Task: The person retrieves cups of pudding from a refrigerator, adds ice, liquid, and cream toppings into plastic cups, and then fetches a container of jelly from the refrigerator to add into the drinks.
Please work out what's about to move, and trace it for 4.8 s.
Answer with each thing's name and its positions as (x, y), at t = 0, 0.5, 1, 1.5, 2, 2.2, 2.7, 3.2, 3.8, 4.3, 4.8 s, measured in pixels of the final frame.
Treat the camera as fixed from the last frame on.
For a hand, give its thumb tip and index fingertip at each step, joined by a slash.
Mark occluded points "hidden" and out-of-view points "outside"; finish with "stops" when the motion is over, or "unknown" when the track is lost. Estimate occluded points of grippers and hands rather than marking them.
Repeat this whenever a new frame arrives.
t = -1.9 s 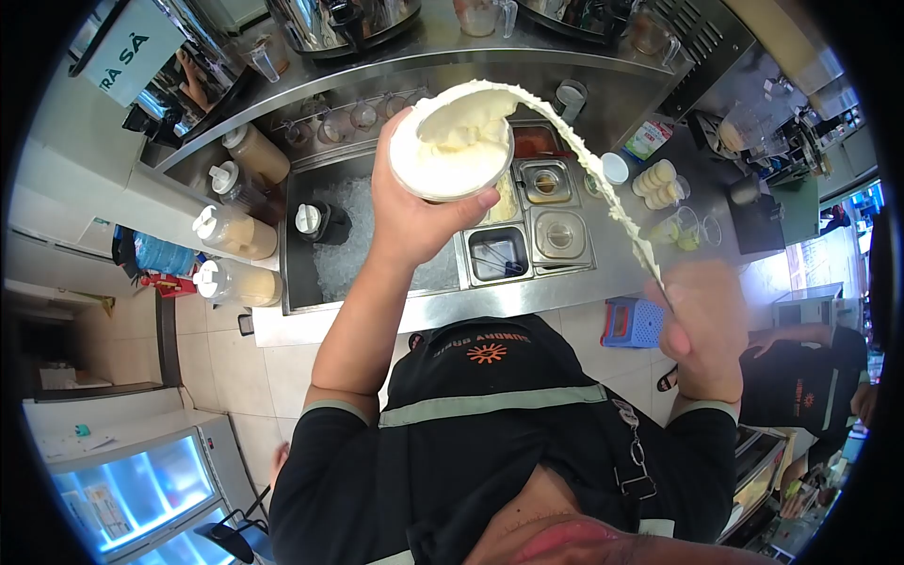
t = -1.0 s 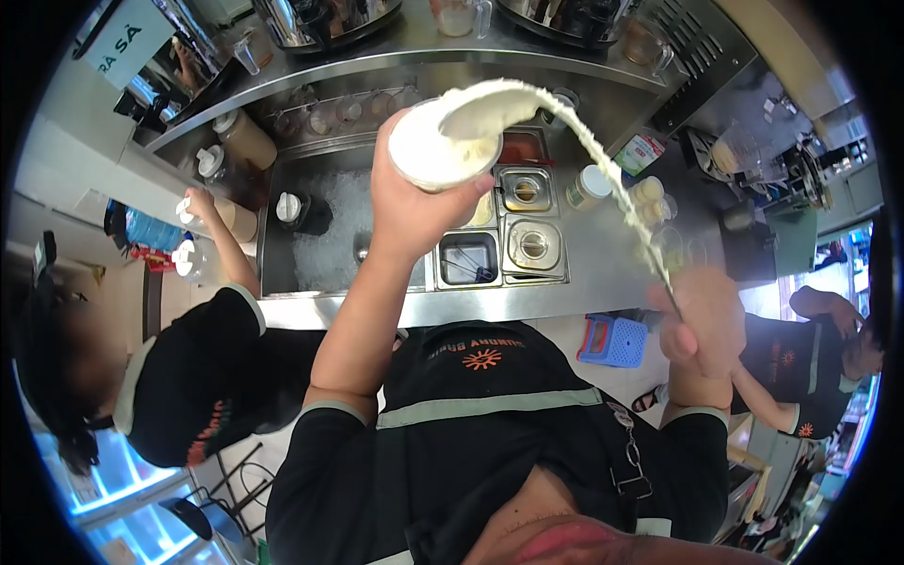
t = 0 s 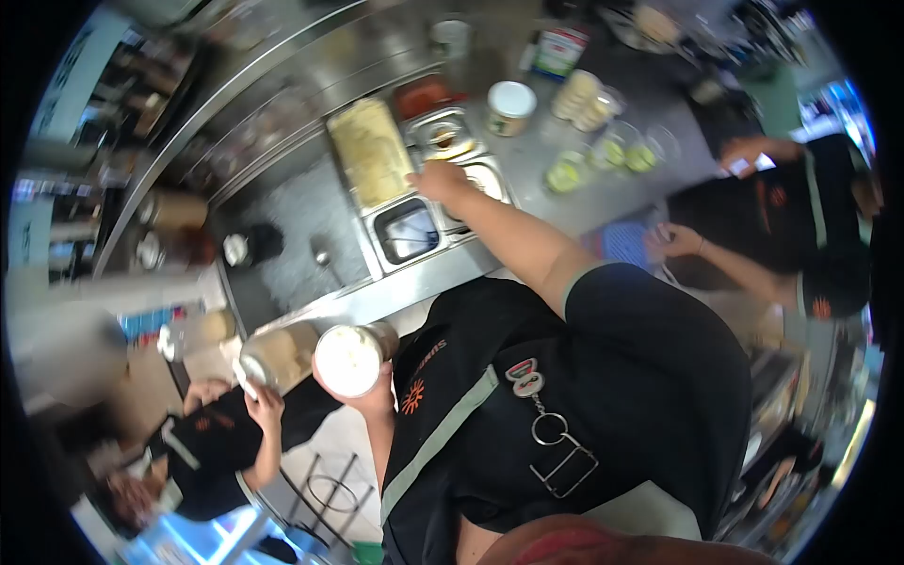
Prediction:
plastic cup of cream-topped drink: (350, 359) (608, 299) (723, 170) (770, 132) stops
clear labeled cup with green pudding: (566, 172) (566, 172) (566, 172) (566, 172) (566, 172) (573, 179) (567, 274) (562, 274) (558, 261) (463, 283) (448, 284)
clear labeled cup with green pudding: (612, 150) (612, 150) (612, 150) (612, 150) (612, 150) (612, 150) (612, 150) (611, 149) (609, 149) (651, 156) (684, 174)
left hand: (389, 364)/(317, 349) (593, 312)/(578, 247) (728, 187)/(718, 157) (686, 213)/(671, 182) (562, 287)/(549, 279) (567, 264)/(541, 248) (559, 359)/(607, 246) (527, 334)/(600, 249) (586, 283)/(535, 246) (481, 270)/(447, 283) (466, 274)/(428, 282)
right hand: (408, 178)/(429, 180) (630, 360)/(628, 364) (665, 387)/(662, 388) (703, 310)/(701, 313) (603, 194)/(583, 133) (589, 188)/(554, 134) (704, 217)/(625, 160) (620, 261)/(587, 225) (638, 173)/(619, 126) (709, 144)/(662, 128) (761, 154)/(718, 145)

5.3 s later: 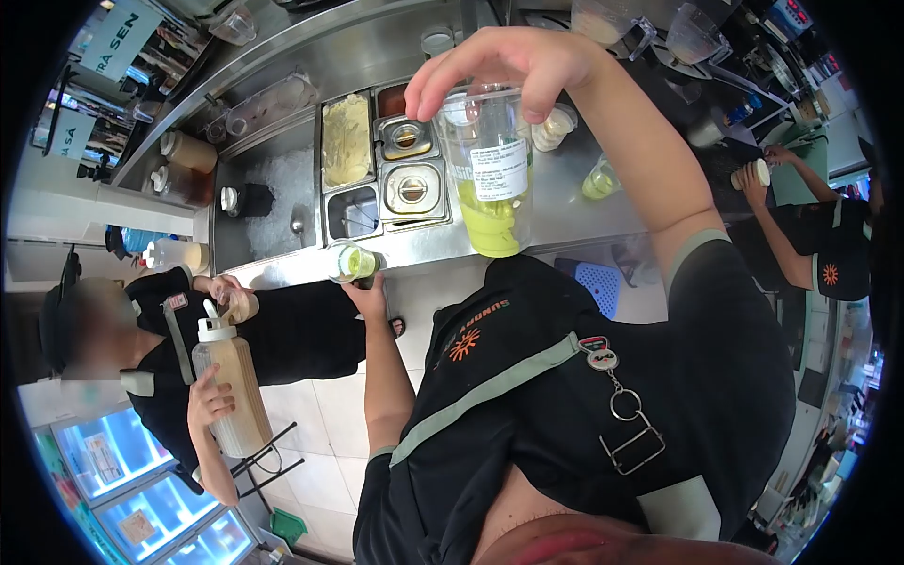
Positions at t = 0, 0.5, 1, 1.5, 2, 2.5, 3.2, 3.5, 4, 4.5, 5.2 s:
clear labeled cup with green pudding: (355, 263) (354, 263) (354, 263) (351, 262) (349, 261) (349, 261) (349, 261) (349, 261) (354, 261) (346, 260) (216, 363)
clear labeled cup with green pudding: (489, 172) (411, 242) (398, 237) stops
clear labeled cup with green pudding: (602, 179) (602, 179) (602, 179) (598, 175) (602, 156) (556, 147) (488, 127) (375, 158) (303, 168) (297, 164) (347, 261)
left hand: (381, 272)/(345, 268) (411, 332)/(389, 326) (396, 310)/(367, 308) (388, 264)/(356, 260) (430, 316)/(416, 313) (436, 327)/(431, 328) (416, 315)/(395, 317) (378, 269)/(336, 286) (382, 256)/(347, 262) (365, 250)/(331, 265) (193, 409)/(162, 331)
right hand: (544, 123)/(430, 120) (433, 246)/(361, 239) (495, 193)/(481, 151) (617, 178)/(606, 139) (665, 120)/(577, 84) (612, 95)/(523, 88) (519, 112)/(461, 105) (391, 141)/(348, 139) (302, 122)/(258, 148) (285, 113)/(240, 143) (349, 256)/(314, 266)

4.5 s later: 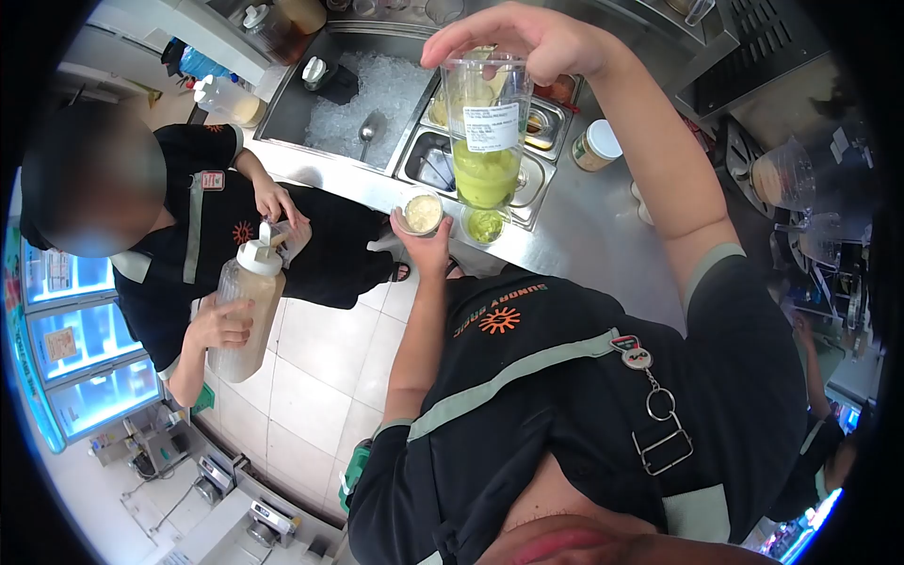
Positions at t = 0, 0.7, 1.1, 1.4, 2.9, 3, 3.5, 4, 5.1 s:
clear labeled cup with green pudding: (421, 213) (280, 342) (285, 339) (288, 310) (484, 295) (516, 290) (687, 239) (719, 241) (657, 275)
clear labeled cup with green pudding: (483, 225) (483, 225) (483, 225) (483, 225) (507, 243) (510, 248) (557, 258) stops
clear labeled cup with green pudding: (487, 131) (424, 217) (427, 218) (430, 215) stops
small pudding cup: hidden hidden hidden hidden hidden (683, 218) (683, 218) (689, 231) (698, 298)
left hand: (446, 215)/(402, 209) (244, 415)/(204, 260) (238, 399)/(201, 273) (231, 368)/(207, 238) (484, 359)/(439, 222) (521, 352)/(479, 211) (689, 259)/(705, 172) (729, 262)/(734, 185) (657, 305)/(666, 259)
right hand: (535, 81)/(430, 54) (432, 217)/(389, 206) (438, 220)/(395, 212) (440, 219)/(395, 212) (523, 264)/(492, 220) (523, 272)/(493, 227) (679, 230)/(674, 234) (685, 229)/(682, 228) (681, 294)/(679, 279)

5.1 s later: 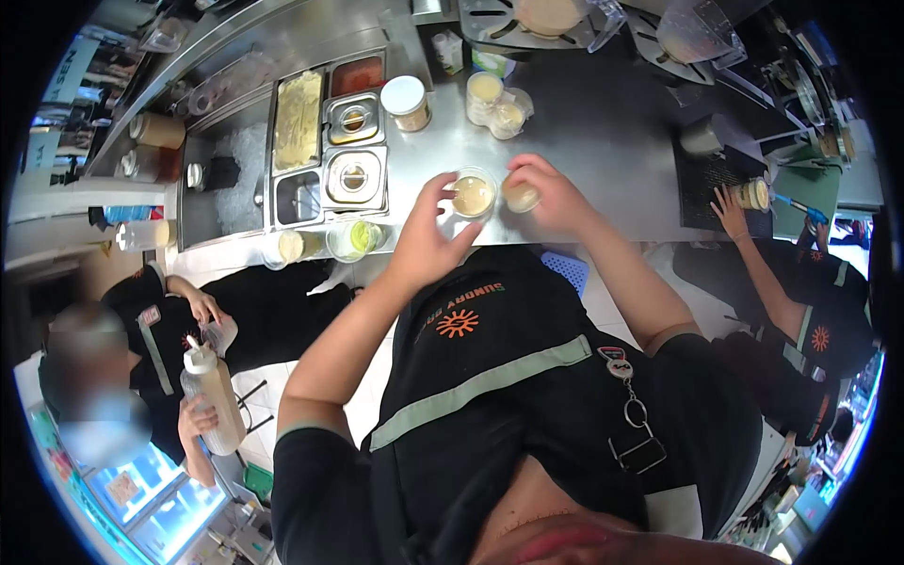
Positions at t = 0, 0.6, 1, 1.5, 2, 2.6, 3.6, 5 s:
clear labeled cup with green pudding: (472, 195) (470, 202) (470, 202) (470, 202) (470, 202) (419, 193) (406, 202) (406, 202)
clear labeled cup with green pudding: (356, 237) (356, 237) (356, 237) (356, 237) (356, 237) (321, 236) (313, 173) (239, 253)
small pudding cup: (520, 194) (470, 185) (470, 193) (470, 172) (548, 168) stops
left hand: (477, 228)/(454, 175) (461, 195)/(456, 166) (463, 205)/(467, 177) (471, 191)/(461, 153) (379, 262)/(340, 254) (341, 241)/(301, 220) (251, 178)/(262, 129) (264, 265)/(214, 232)
right hand: (532, 197)/(512, 183) (470, 210)/(468, 165) (476, 217)/(473, 175) (481, 197)/(479, 154) (547, 181)/(551, 155) (422, 216)/(427, 174) (348, 214)/(313, 112) (266, 263)/(230, 212)

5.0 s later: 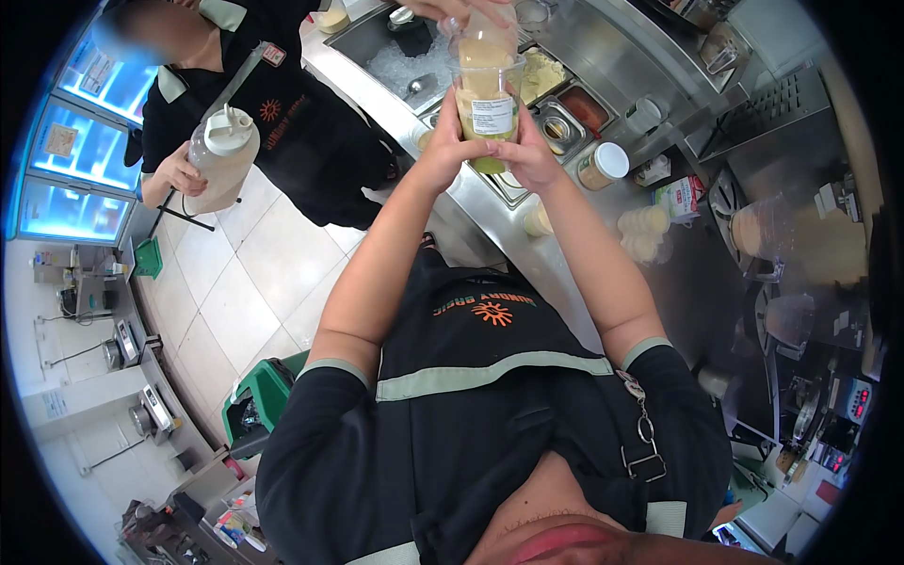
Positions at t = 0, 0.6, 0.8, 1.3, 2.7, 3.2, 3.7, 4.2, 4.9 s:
clear labeled cup with green pudding: (489, 116) (482, 108) (480, 112) (405, 201) (380, 181) (470, 194) (476, 183) stops
blue measuring spoon with metal handle: hidden hidden hidden (472, 102) (468, 123) (497, 139) (498, 145) (474, 136) hidden
left hand: (495, 147)/(471, 75) (495, 130)/(473, 78) (498, 150)/(474, 95) (430, 229)/(391, 173) (405, 199)/(379, 158) (478, 212)/(464, 172) (485, 204)/(466, 160) (439, 230)/(429, 202) (474, 301)/(449, 308)
right hand: (493, 147)/(495, 84) (486, 146)/(487, 84) (478, 163)/(485, 105) (488, 142)/(480, 130) (482, 125)/(484, 126) (531, 148)/(538, 151) (512, 161)/(524, 160) (489, 127)/(488, 128) (555, 288)/(546, 274)

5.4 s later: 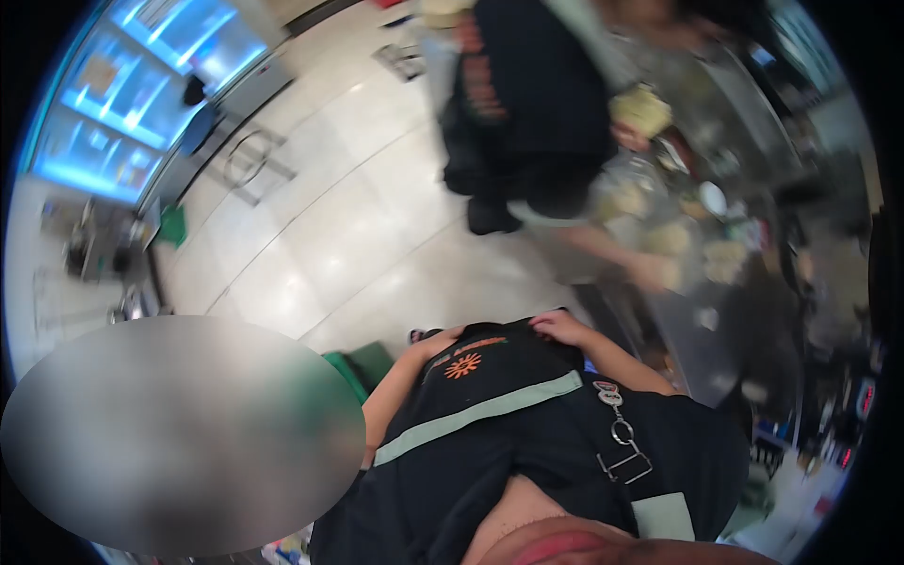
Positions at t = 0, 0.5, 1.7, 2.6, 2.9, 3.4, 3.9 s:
glass refrigerator door: (124, 92) (124, 92) (124, 92) (127, 84) (163, 68) (180, 44) (180, 44)
left hand: (471, 341)/(474, 327) (345, 324)/(353, 313) (123, 220)/(126, 219) (105, 228)/(107, 228) (108, 190)/(111, 189) (120, 156)/(123, 153) (119, 136)/(122, 134)
right hand: (535, 326)/(529, 325) (490, 309)/(495, 313) (184, 169)/(190, 172) (113, 140)/(117, 134) (127, 144)/(130, 133) (116, 89)/(118, 81) (119, 62)/(120, 53)

